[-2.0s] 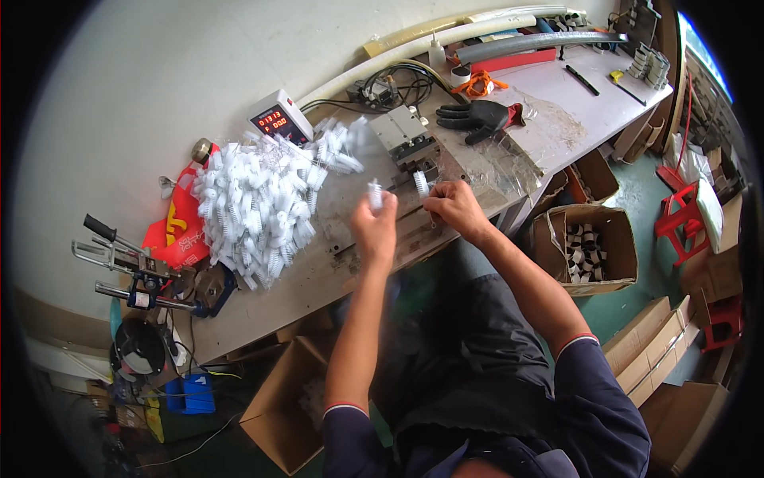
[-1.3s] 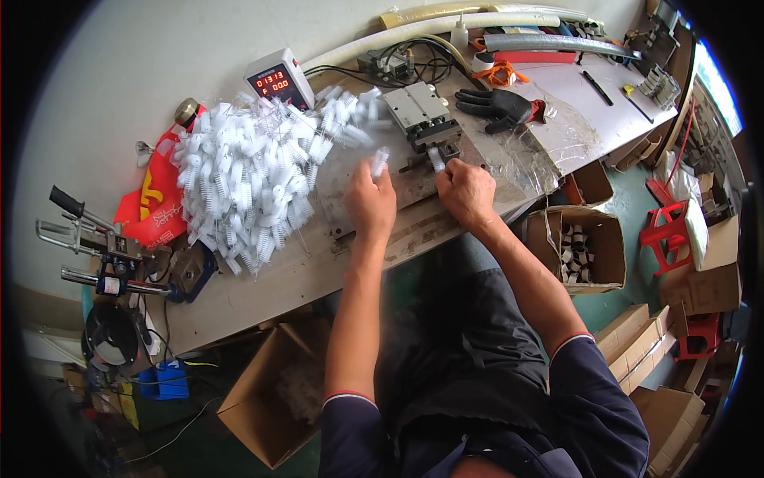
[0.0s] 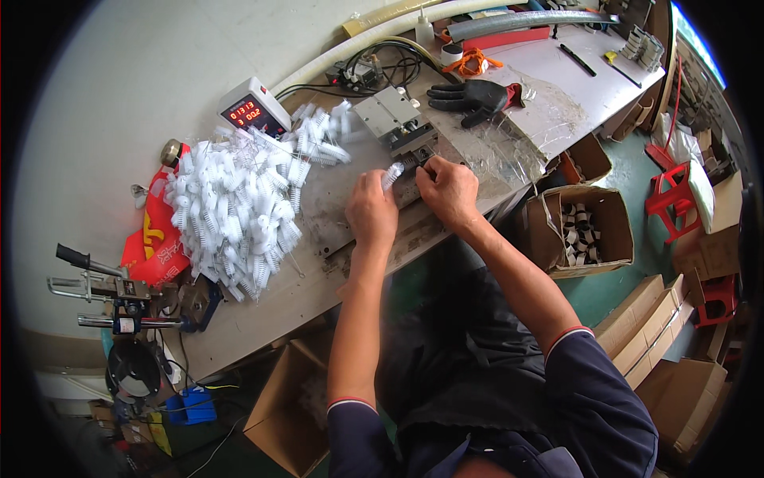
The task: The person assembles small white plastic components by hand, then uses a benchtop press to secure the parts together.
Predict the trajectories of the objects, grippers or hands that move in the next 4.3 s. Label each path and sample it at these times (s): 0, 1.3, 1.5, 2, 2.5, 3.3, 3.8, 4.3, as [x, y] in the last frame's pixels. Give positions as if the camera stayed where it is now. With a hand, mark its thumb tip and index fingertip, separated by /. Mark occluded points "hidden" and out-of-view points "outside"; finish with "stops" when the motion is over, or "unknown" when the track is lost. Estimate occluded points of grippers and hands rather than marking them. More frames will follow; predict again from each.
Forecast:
small white bristle brush: [392, 176] [387, 204] [394, 209] [237, 316] [193, 303] stops
small white bristle brush: hidden [407, 183] [403, 186] [234, 298] [194, 292] stops
press lever with black grip: [74, 257] [74, 257] [74, 257] [74, 257] [77, 257] [82, 256] [111, 222] [169, 227]
left hand: [388, 184]/[383, 173] [390, 205]/[383, 199] [398, 209]/[389, 205] [240, 304]/[246, 301] [199, 297]/[197, 290] stops
right hand: [421, 170]/[429, 173] [412, 173]/[408, 169] [404, 183]/[400, 178] [309, 249]/[306, 238] [174, 242]/[174, 234] [64, 254]/[61, 229] [97, 203]/[106, 189] [177, 224]/[182, 216]

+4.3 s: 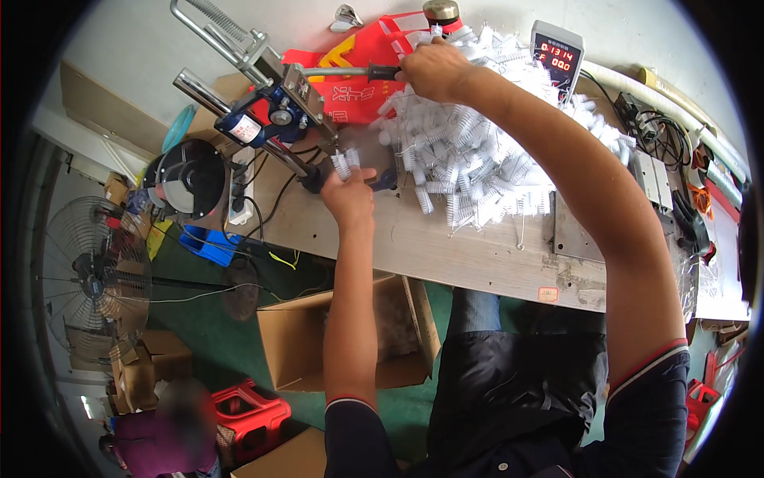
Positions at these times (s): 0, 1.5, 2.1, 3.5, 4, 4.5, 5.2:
small white bristle brush: [340, 165] [325, 201] [323, 197] [316, 190] [314, 203] [336, 305] hidden
small white bristle brush: [353, 159] [338, 192] [336, 191] [334, 189] [329, 195] [347, 297] hidden
press lever with black grip: [384, 73] [345, 76] [383, 123] [380, 127] [374, 109] [319, 61] [236, 4]
left hand: [356, 164]/[363, 166] [334, 202]/[335, 189] [333, 201]/[336, 189] [328, 197]/[334, 187] [325, 208]/[328, 195] [348, 305]/[345, 297] [449, 285]/[451, 272]
right hand: [404, 78]/[411, 76] [362, 69]/[369, 51] [384, 140]/[406, 131] [381, 142]/[406, 134] [382, 126]/[405, 114] [441, 126]/[453, 101] [520, 228]/[520, 226]

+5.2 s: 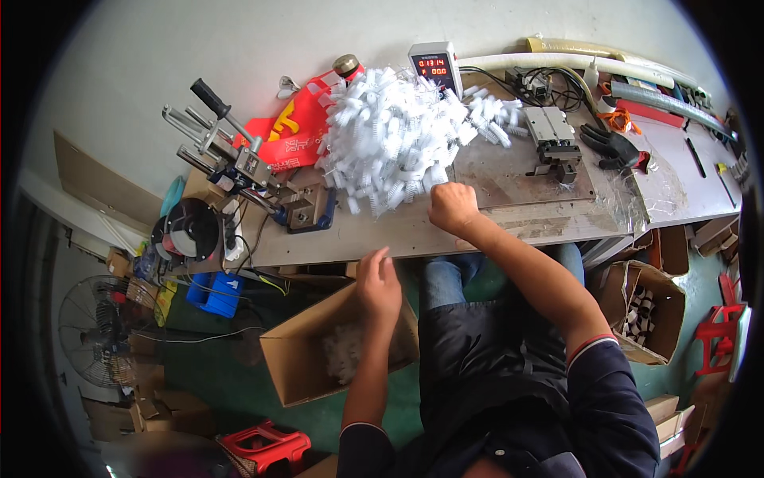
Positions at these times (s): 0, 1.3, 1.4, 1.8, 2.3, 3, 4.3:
left hand: [387, 260]/[385, 249] [506, 161]/[504, 152] [503, 168]/[501, 161] [509, 169]/[510, 163] [510, 168]/[510, 163] [526, 175]/[522, 168] [533, 185]/[537, 182]
right hand: [438, 206]/[441, 206] [561, 207]/[561, 211] [564, 204]/[564, 207] [563, 195]/[564, 197] [562, 194]/[565, 197] [561, 183]/[564, 190] [562, 179]/[558, 179]

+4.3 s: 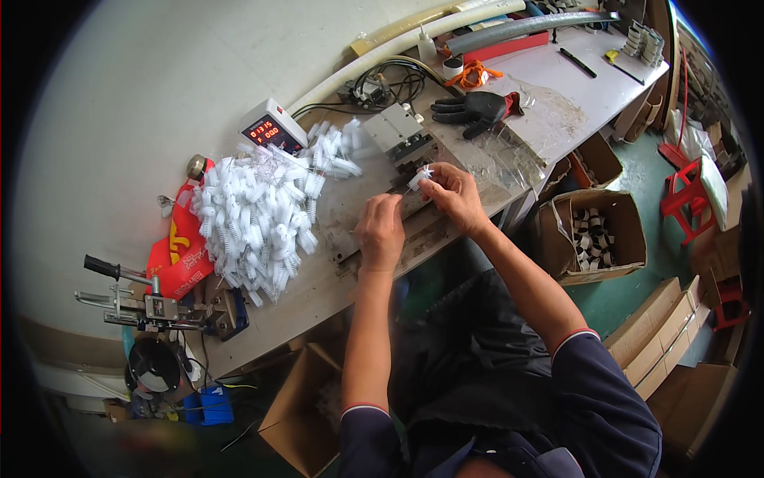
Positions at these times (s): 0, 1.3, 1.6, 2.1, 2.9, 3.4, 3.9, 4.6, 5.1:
small white bristle brush: [419, 179] [229, 328] [219, 312] [221, 309] [219, 311] [220, 311] [221, 312] [222, 323] [304, 381]
press lever with black grip: [101, 266] [101, 266] [101, 266] [114, 274] [174, 257] [192, 262] [199, 265] [181, 259] [101, 266]
left hand: [397, 201]/[398, 197] [238, 334]/[236, 326] [223, 320]/[221, 313] [222, 315]/[224, 312] [221, 317]/[226, 316] [221, 316]/[223, 311] [222, 317]/[223, 312] [225, 332]/[224, 325] [301, 389]/[293, 385]
right hand: [424, 179]/[422, 179] [293, 230]/[291, 225] [168, 261]/[166, 248] [92, 267]/[84, 251] [184, 258]/[197, 237] [201, 264]/[204, 244] [209, 270]/[210, 248] [200, 248]/[193, 236] [224, 240]/[200, 231]

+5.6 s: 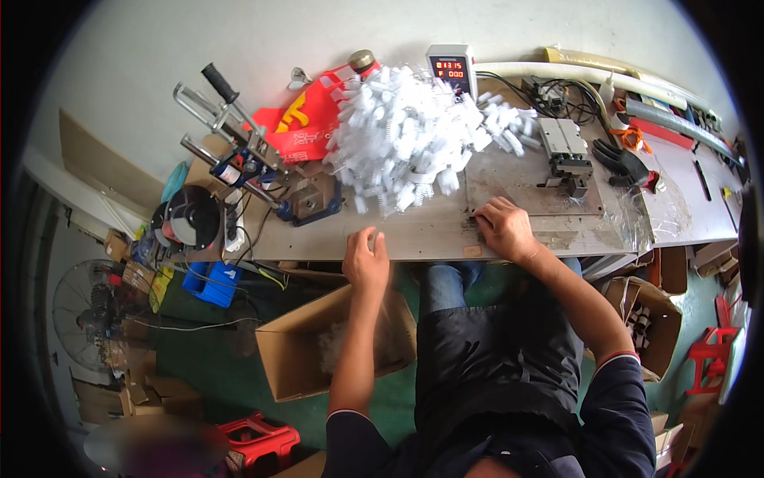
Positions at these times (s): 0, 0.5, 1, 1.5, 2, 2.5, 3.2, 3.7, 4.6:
small white bristle brush: hidden hidden [465, 204] [527, 207] [536, 214] [567, 200] [569, 190] stops
left hand: [380, 237]/[372, 229] [389, 200]/[388, 194] [441, 229]/[438, 221] [506, 221]/[506, 217] [531, 195]/[531, 201] [511, 170]/[510, 168] [519, 175]/[518, 172] stops
right hand: [481, 219]/[480, 216] [477, 218]/[477, 215] [469, 222]/[467, 225] [529, 223]/[527, 231] [546, 229]/[545, 236] [572, 214]/[572, 218] [572, 205]/[573, 209] stops

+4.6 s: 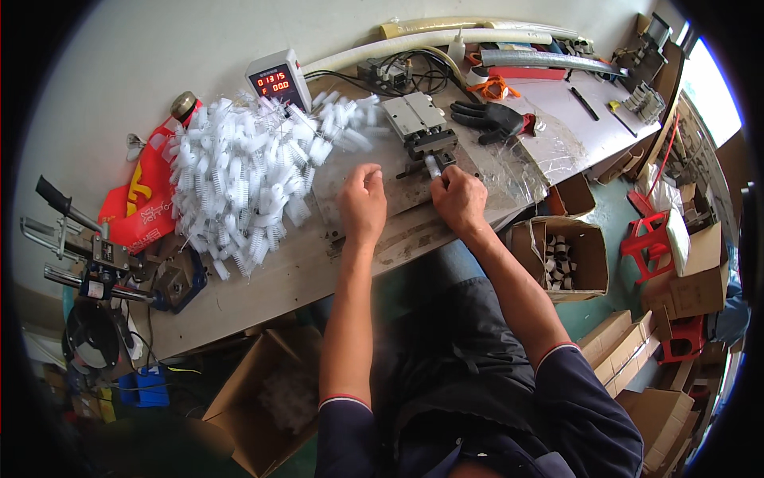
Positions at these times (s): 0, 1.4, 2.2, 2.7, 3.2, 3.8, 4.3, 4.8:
small white bristle brush: [432, 166] hidden [430, 170] [429, 171] [425, 175] [370, 207] [249, 267] [278, 263]
left hand: [376, 171]/[375, 168] [402, 173]/[398, 169] [400, 181]/[400, 178] [396, 181]/[398, 177] [395, 180]/[396, 177] [370, 211]/[367, 195] [252, 267]/[245, 263] [290, 254]/[285, 256]
right hand: [438, 179]/[444, 184] [436, 172]/[442, 179] [436, 171]/[435, 164] [437, 174]/[434, 164] [432, 180]/[429, 172] [425, 182]/[420, 180] [424, 181]/[421, 181] [418, 187]/[416, 186]

